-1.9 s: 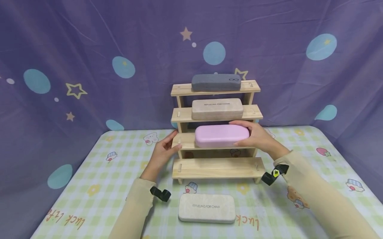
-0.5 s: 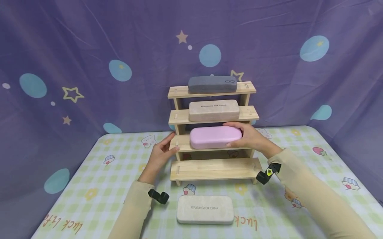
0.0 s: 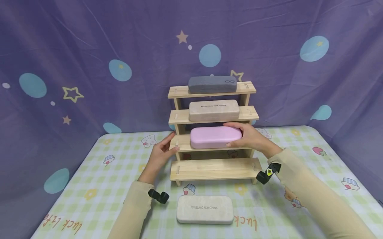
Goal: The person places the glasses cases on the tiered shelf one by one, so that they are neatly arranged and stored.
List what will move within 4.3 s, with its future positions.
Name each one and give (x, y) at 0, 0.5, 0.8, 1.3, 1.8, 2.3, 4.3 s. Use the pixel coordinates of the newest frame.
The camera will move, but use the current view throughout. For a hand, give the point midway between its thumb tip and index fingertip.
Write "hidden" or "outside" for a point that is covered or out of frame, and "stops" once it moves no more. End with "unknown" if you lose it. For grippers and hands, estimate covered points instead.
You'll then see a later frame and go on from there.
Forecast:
right hand: (221, 135) (220, 135) (223, 135) (234, 136) (238, 148) (230, 171) (214, 209)

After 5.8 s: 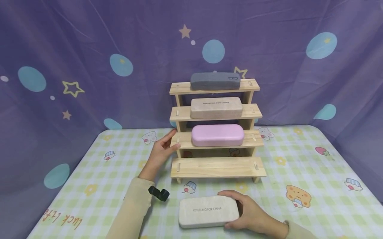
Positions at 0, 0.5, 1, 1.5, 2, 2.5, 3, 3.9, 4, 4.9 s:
off-white glasses case: (209, 212) (210, 209) (213, 201) (217, 191) (222, 181) (221, 171) (221, 166) stops
right hand: (217, 209) (219, 206) (223, 199) (227, 189) (232, 180) (231, 171) (229, 164) stops

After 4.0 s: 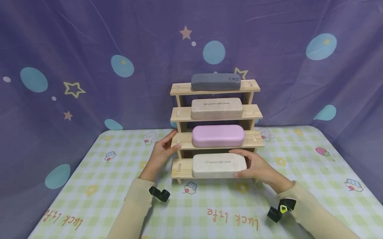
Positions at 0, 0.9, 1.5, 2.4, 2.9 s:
right hand: (227, 163) (228, 164) (229, 164) (238, 164) (252, 161)

